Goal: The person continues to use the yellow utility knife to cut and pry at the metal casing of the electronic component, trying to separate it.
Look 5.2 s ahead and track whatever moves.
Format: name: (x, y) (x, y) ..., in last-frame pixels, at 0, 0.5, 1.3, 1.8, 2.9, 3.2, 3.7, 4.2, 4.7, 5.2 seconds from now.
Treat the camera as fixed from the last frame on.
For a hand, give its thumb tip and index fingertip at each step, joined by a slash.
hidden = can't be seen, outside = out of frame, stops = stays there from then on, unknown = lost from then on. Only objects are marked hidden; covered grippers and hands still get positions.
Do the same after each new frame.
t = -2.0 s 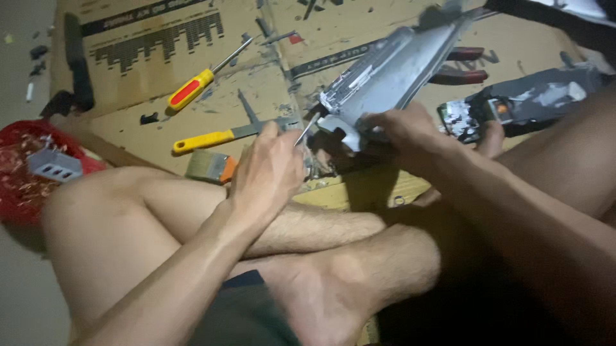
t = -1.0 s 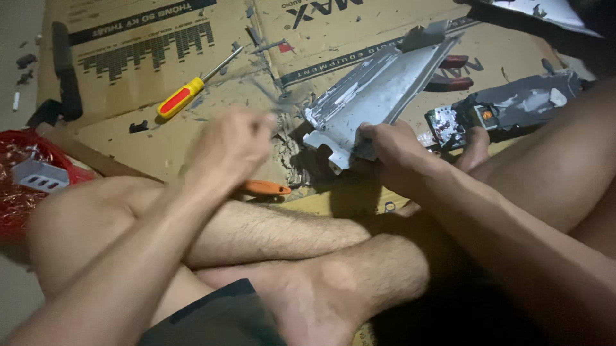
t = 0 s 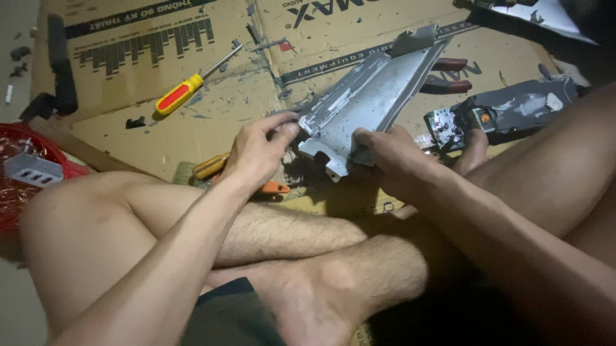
gray sheet-metal casing: (371, 98) (368, 99) (364, 102) (359, 103) (349, 97) (340, 99) (331, 98) (335, 94) (324, 97) (323, 97)
yellow-handled utility knife: (269, 137) (281, 140) (287, 144) (256, 146) (247, 141) (235, 147) (233, 158) (235, 152) (231, 153) (231, 158)
left hand: (287, 129)/(292, 119) (296, 127)/(292, 116) (295, 138)/(298, 126) (281, 123)/(280, 121) (268, 133)/(270, 142) (272, 135)/(256, 155) (278, 171)/(257, 176) (264, 143)/(273, 149) (280, 140)/(269, 158) (286, 152)/(268, 164)
right hand: (341, 132)/(361, 135) (342, 134)/(359, 137) (347, 142)/(353, 140) (345, 141)/(350, 143) (360, 128)/(370, 127) (353, 129)/(364, 130) (349, 128)/(363, 128) (346, 122)/(357, 121) stops

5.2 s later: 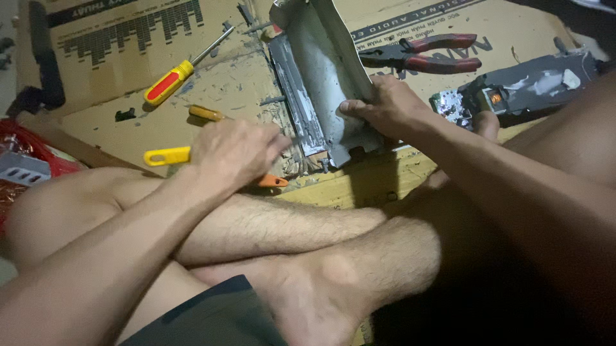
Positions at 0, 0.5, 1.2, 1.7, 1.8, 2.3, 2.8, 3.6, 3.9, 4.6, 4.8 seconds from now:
left hand: (284, 141)/(267, 155) (279, 134)/(259, 143) (289, 146)/(268, 156) (276, 145)/(259, 155) (279, 141)/(264, 153) (287, 142)/(268, 152) (279, 135)/(262, 144) (282, 137)/(269, 145) (282, 137)/(261, 147) (292, 142)/(268, 157) (288, 134)/(267, 153)
right hand: (342, 107)/(359, 106) (341, 112)/(357, 111) (339, 109)/(356, 109) (340, 109)/(354, 111) (340, 110)/(355, 111) (337, 110)/(354, 113) (343, 106)/(357, 106) (340, 109)/(357, 106) (340, 106)/(355, 106) (331, 113)/(345, 117) (332, 112)/(349, 117)

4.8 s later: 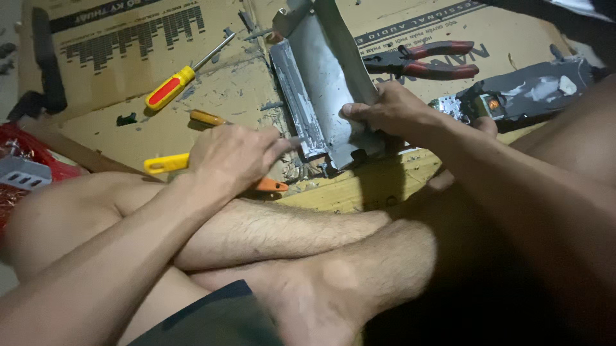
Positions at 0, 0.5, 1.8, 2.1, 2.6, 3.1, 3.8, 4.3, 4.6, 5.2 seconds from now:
yellow-handled utility knife: (225, 155) (229, 156) (225, 157) (228, 144) (233, 164) (230, 148) (232, 143) (240, 165) (232, 151) (232, 146)
left hand: (288, 138)/(267, 157) (292, 144)/(272, 153) (283, 151)/(269, 163) (284, 130)/(268, 143) (292, 154)/(275, 171) (287, 132)/(270, 144) (287, 123)/(270, 136) (298, 152)/(282, 165) (288, 127)/(270, 143) (286, 126)/(270, 142)
right hand: (332, 116)/(348, 122) (339, 115)/(353, 122) (328, 111)/(346, 126) (333, 109)/(355, 121) (341, 105)/(362, 113) (341, 103)/(361, 116) (338, 107)/(357, 117) (344, 102)/(361, 114) stops

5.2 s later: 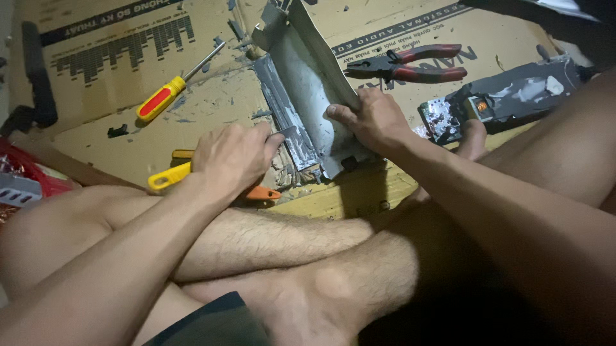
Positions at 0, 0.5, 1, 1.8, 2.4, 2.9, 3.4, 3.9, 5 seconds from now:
left hand: (277, 135)/(262, 151) (282, 143)/(264, 153) (281, 151)/(271, 158) (289, 152)/(268, 160) (277, 130)/(264, 145) (276, 136)/(260, 147) (284, 142)/(269, 158) (291, 151)/(272, 169) (285, 159)/(275, 167)

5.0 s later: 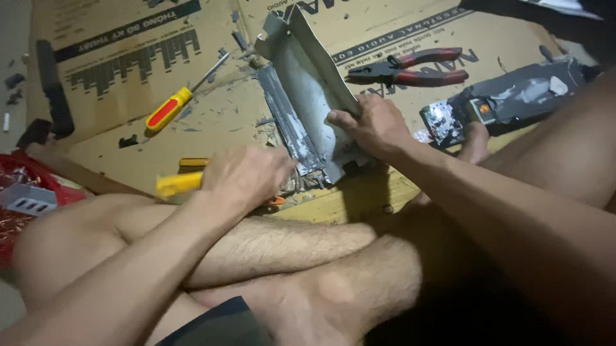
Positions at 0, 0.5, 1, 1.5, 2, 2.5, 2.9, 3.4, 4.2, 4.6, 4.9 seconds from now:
yellow-handled utility knife: (232, 174) (222, 172) (224, 172) (225, 176) (218, 172) (228, 161) (232, 187) (233, 174) (230, 166) (229, 164) (221, 157)
left hand: (287, 165)/(277, 173) (285, 162)/(270, 169) (282, 155)/(264, 166) (288, 164)/(271, 173) (283, 158)/(262, 169) (261, 151)/(263, 165) (278, 173)/(269, 185) (290, 161)/(276, 175) (289, 164)/(270, 174) (290, 151)/(273, 163) (283, 146)/(270, 159)

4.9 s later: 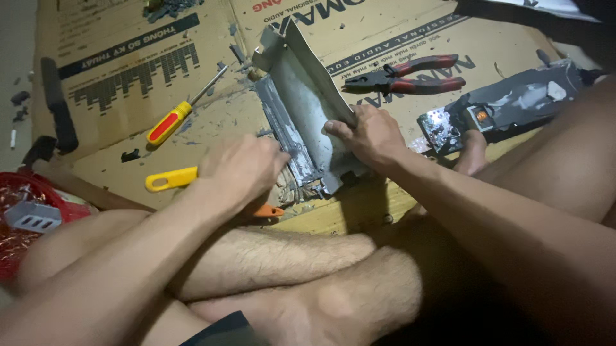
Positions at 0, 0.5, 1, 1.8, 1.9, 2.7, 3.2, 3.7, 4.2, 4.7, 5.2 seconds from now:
yellow-handled utility knife: (221, 170) (222, 176) (228, 174) (229, 185) (236, 187) (226, 179) (235, 136) (236, 141) (220, 175) (245, 171) (250, 168)
left hand: (282, 157)/(269, 170) (279, 156)/(268, 170) (285, 161)/(272, 179) (288, 173)/(275, 180) (297, 176)/(278, 180) (283, 159)/(269, 174) (273, 144)/(265, 150) (278, 158)/(275, 163) (270, 167)/(264, 177) (281, 158)/(281, 163) (273, 152)/(276, 153)
right hand: (331, 126)/(347, 139) (330, 121)/(346, 134) (331, 123)/(347, 136) (329, 128)/(349, 139) (326, 125)/(347, 137) (331, 126)/(348, 138) (329, 120)/(346, 135) (328, 125)/(347, 137) (332, 122)/(347, 140) (334, 119)/(347, 136) (336, 112)/(345, 131)

